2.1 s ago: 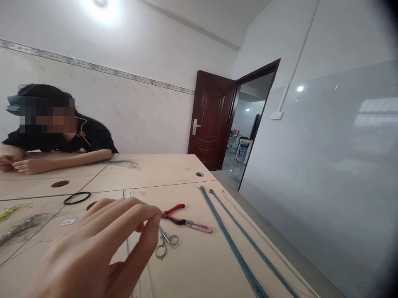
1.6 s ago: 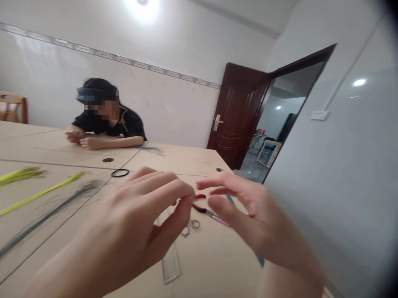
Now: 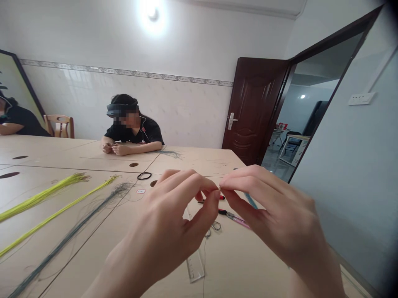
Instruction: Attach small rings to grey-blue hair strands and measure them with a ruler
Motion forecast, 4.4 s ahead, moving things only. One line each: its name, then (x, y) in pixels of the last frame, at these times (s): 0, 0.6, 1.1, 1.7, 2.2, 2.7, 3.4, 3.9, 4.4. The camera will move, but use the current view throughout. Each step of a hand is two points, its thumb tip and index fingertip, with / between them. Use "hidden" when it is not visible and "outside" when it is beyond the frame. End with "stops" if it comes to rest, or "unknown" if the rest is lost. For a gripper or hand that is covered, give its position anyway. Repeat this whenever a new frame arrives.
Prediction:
thin grey-blue hair strand: (205, 252) (210, 243) (209, 248) (211, 246) (225, 242) (230, 240) hidden hidden hidden
small gold ring: hidden hidden hidden (222, 185) (226, 189) (225, 188) (224, 191) (225, 196) (225, 201)
left hand: (209, 194)/(212, 202) (208, 193)/(211, 200) (214, 194)/(215, 204) (211, 193)/(215, 202) (218, 196)/(227, 209) (223, 196)/(227, 217) (212, 202)/(220, 208) unknown
right hand: (228, 193)/(225, 195) (228, 188)/(227, 187) (225, 190)/(225, 197) (227, 191)/(224, 195) (230, 198)/(232, 204) (236, 194)/(230, 197) (230, 201)/(229, 201) unknown

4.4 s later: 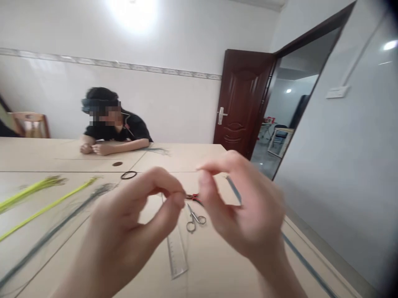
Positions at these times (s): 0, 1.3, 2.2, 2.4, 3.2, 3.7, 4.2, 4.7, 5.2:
thin grey-blue hair strand: hidden (166, 257) (162, 282) (161, 280) (174, 242) (165, 253) (159, 260) (151, 289) (153, 275)
small gold ring: (188, 196) (191, 190) (196, 203) (195, 202) (189, 175) (189, 190) (185, 190) (188, 192) (189, 199)
left hand: (171, 195)/(177, 205) (184, 201)/(189, 216) (187, 211)/(190, 231) (185, 211)/(187, 231) (186, 182)/(189, 196) (184, 194)/(184, 216) (174, 197)/(180, 216) (176, 201)/(184, 215) (180, 206)/(176, 232)
right hand: (199, 180)/(196, 185) (194, 190)/(186, 191) (198, 188)/(192, 199) (195, 188)/(189, 198) (191, 170)/(190, 178) (197, 181)/(188, 188) (194, 192)/(186, 188) (191, 202)/(188, 205) (193, 207)/(189, 219)

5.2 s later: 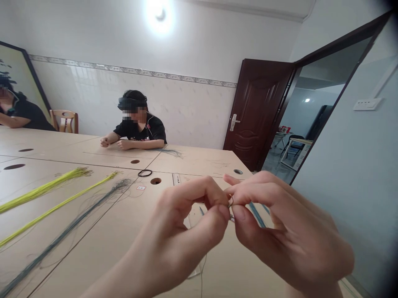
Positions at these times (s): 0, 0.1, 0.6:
thin grey-blue hair strand: (205, 261) (206, 253) (205, 252)
right hand: (232, 207)/(233, 217) (240, 202)/(242, 212) (237, 205)/(238, 215)

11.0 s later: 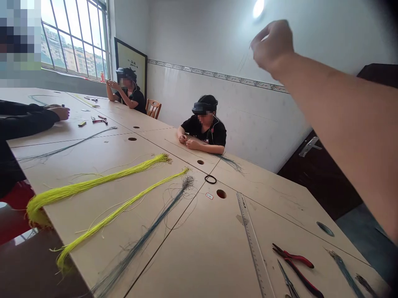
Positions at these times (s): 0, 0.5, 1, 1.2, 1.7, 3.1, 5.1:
thin grey-blue hair strand: (243, 65) (317, 103) hidden hidden hidden hidden hidden
right hand: (240, 53)/(243, 58) outside/(372, 37) unknown

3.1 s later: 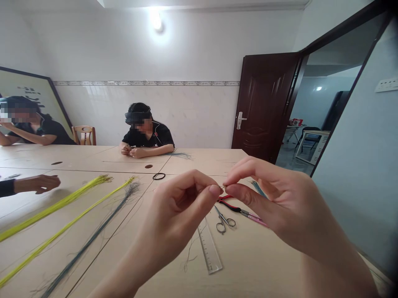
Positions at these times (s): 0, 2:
thin grey-blue hair strand: (200, 232) (216, 177)
small gold ring: (223, 188) (216, 180)
left hand: (219, 186)/(220, 204) (213, 182)/(213, 195)
right hand: (227, 185)/(228, 191) (221, 180)/(223, 185)

